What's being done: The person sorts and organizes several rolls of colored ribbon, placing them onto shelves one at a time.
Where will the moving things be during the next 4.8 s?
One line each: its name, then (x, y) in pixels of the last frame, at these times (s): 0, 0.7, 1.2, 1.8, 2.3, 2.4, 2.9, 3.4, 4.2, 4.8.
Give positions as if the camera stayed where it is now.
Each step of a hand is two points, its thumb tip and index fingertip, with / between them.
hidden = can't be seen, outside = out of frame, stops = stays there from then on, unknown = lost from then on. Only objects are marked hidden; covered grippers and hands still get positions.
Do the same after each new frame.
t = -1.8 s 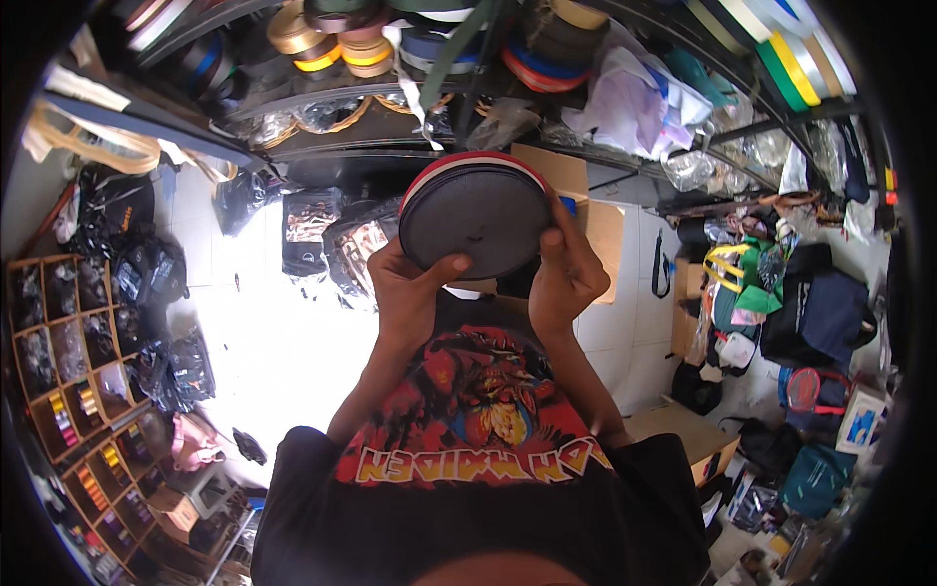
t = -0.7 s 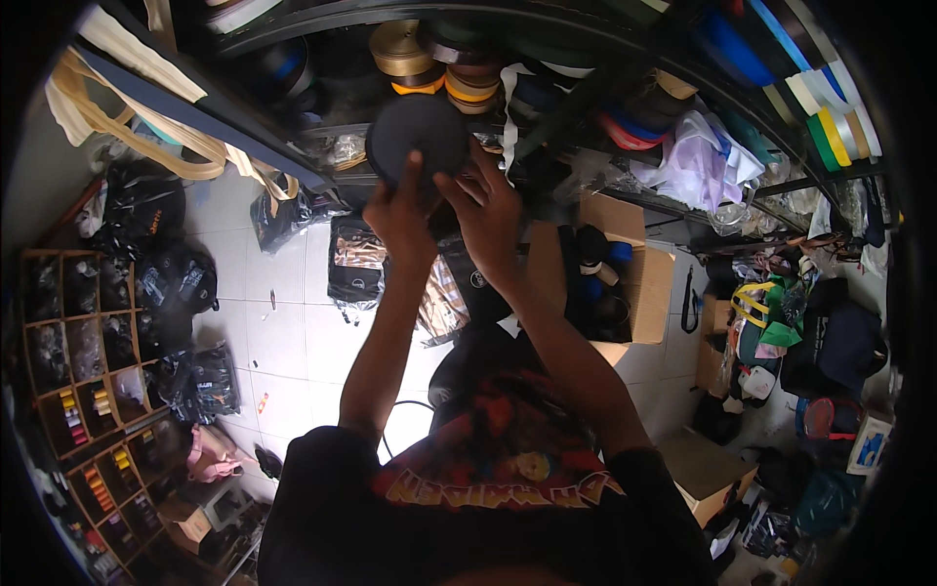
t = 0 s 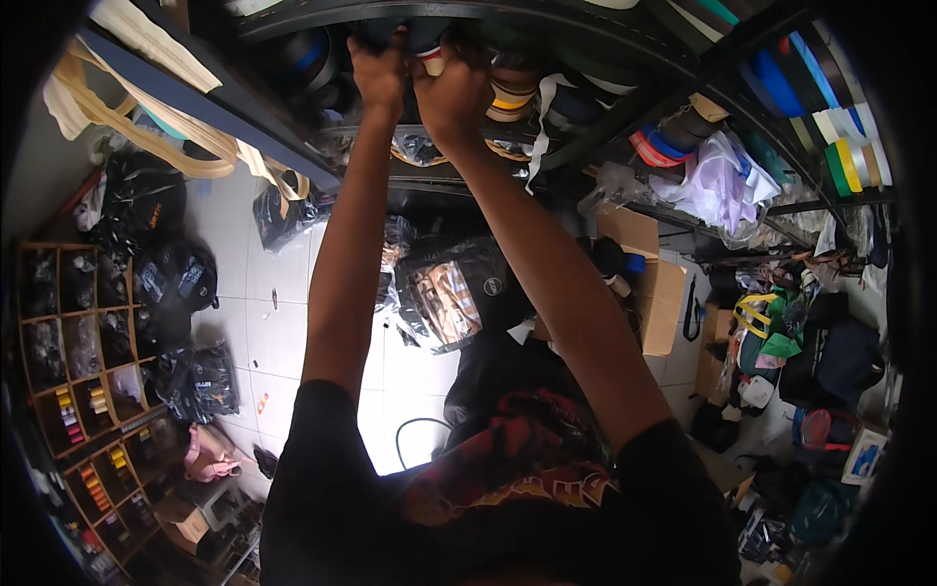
stack of navy, white and red ribbon rolls: (410, 35) (370, 51) (384, 53) (392, 63) (392, 63) (392, 63) (392, 63) hidden hidden hidden
small cream ribbon roll: (620, 286) (620, 286) (620, 286) (620, 286) (620, 286) (620, 286) (614, 278) (604, 275) (590, 270) (600, 273)
left hand: (404, 28)/(379, 30) (370, 50)/(336, 50) (392, 55)/(339, 63) (414, 138)/(403, 128) (513, 258)/(521, 260) (523, 292)/(524, 294) (564, 335)/(558, 337) (576, 332)/(571, 338) (569, 324)/(568, 329) (545, 334)/(543, 338)
right hand: (413, 60)/(448, 32) (426, 79)/(423, 43) (436, 86)/(435, 47) (493, 271)/(487, 263) (515, 325)/(514, 319) (520, 310)/(521, 304) (595, 285)/(598, 284) (566, 267)/(569, 265) (580, 278)/(600, 265) (572, 304)/(588, 285)

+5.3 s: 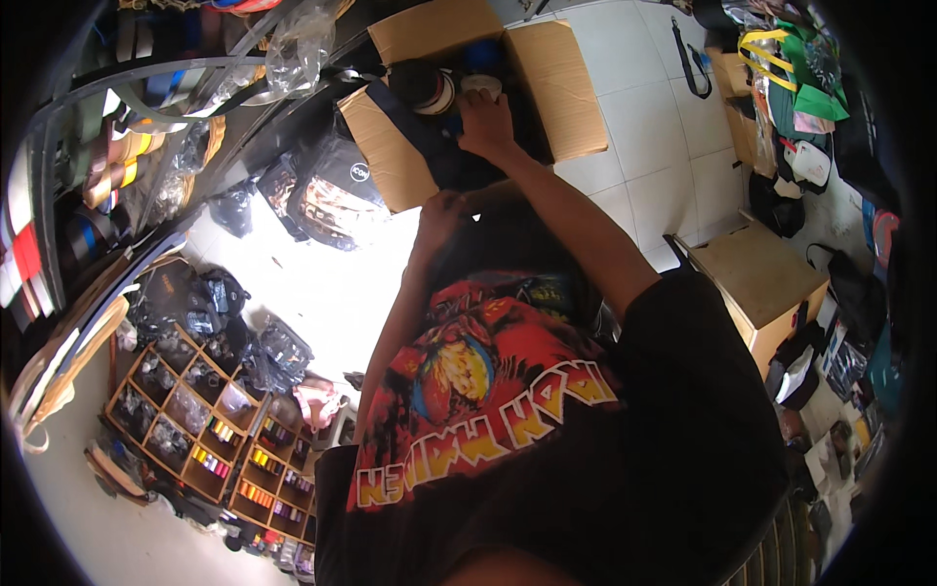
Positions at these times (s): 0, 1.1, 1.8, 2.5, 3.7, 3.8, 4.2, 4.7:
large navy ribbon roll: hidden (503, 136) (502, 147) (513, 148) (84, 250) (94, 232) (76, 242) (86, 256)
left hand: (461, 199)/(462, 200) (460, 193)/(454, 185) (452, 183)/(461, 152) (463, 177)/(457, 151) (71, 260)/(75, 231) (69, 253)/(76, 227) (80, 238)/(86, 224) (88, 252)/(91, 245)
right hand: (466, 131)/(463, 101) (498, 159)/(490, 119) (486, 143)/(512, 128) (532, 156)/(544, 128) (91, 225)/(92, 201) (82, 238)/(82, 215) (98, 256)/(72, 209) (114, 264)/(68, 230)

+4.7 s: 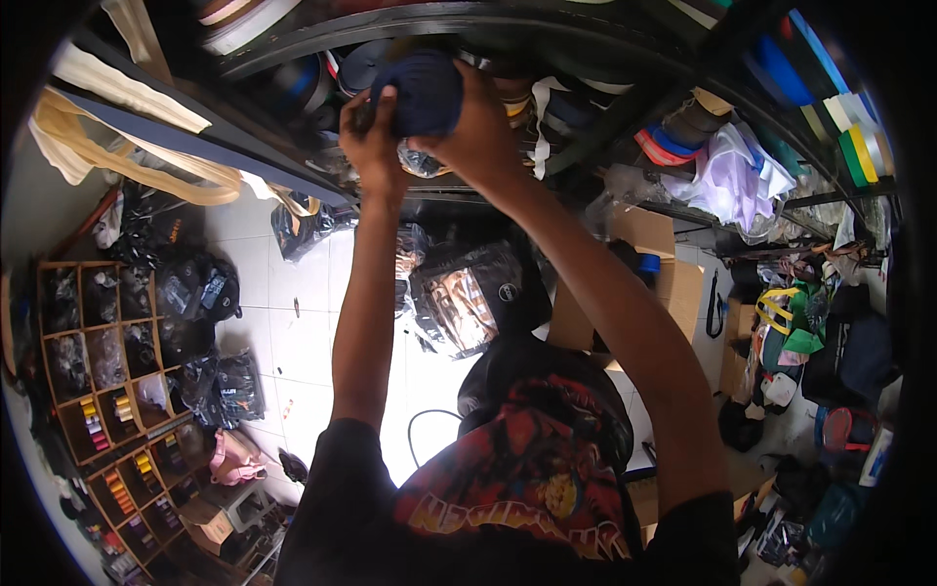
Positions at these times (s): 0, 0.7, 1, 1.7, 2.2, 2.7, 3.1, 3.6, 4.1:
large navy ribbon roll: (417, 94) (387, 151) (366, 116) (349, 77) (355, 71) stops
left hand: (392, 92)/(373, 91) (354, 149)/(371, 140) (345, 123)/(361, 113) (345, 76)/(341, 76) (363, 70)/(337, 69) (335, 87)/(333, 79) (332, 79)/(320, 81) (352, 137)/(332, 136) (472, 302)/(465, 296)
right hand: (412, 141)/(454, 58) (408, 138)/(420, 112) (396, 111)/(408, 93) (351, 111)/(375, 79) (366, 101)/(394, 61) (363, 104)/(387, 62) (362, 109)/(388, 71) (450, 280)/(452, 267) (587, 349)/(587, 346)

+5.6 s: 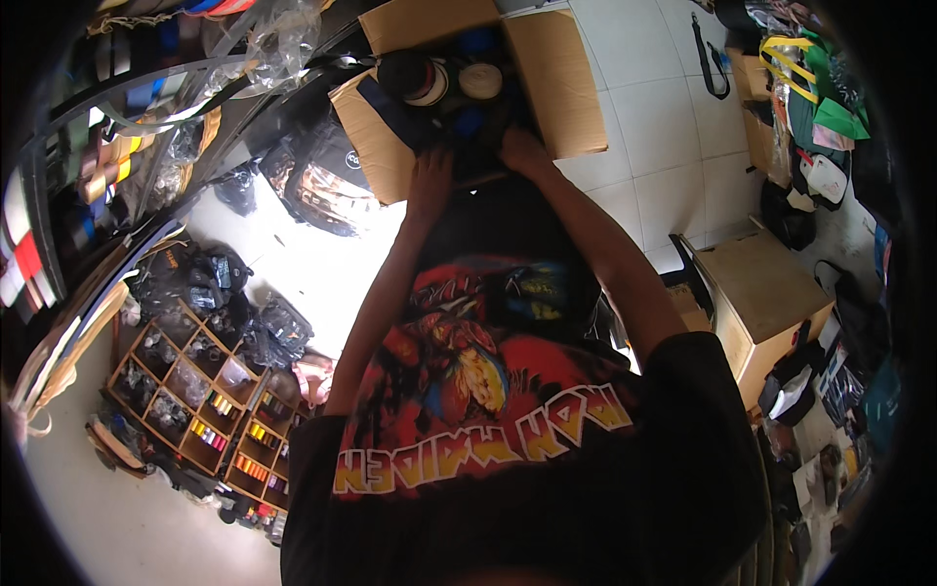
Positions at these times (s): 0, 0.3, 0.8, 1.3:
small black and red ribbon rolls: (406, 73) (404, 77) (416, 90) (479, 107)
left hand: (444, 175)/(448, 150) (440, 177)/(441, 146) (427, 186)/(419, 163) (434, 105)/(410, 81)
right hand: (499, 146)/(506, 139) (440, 94)/(452, 71) (417, 106)/(431, 67) (475, 128)/(489, 88)

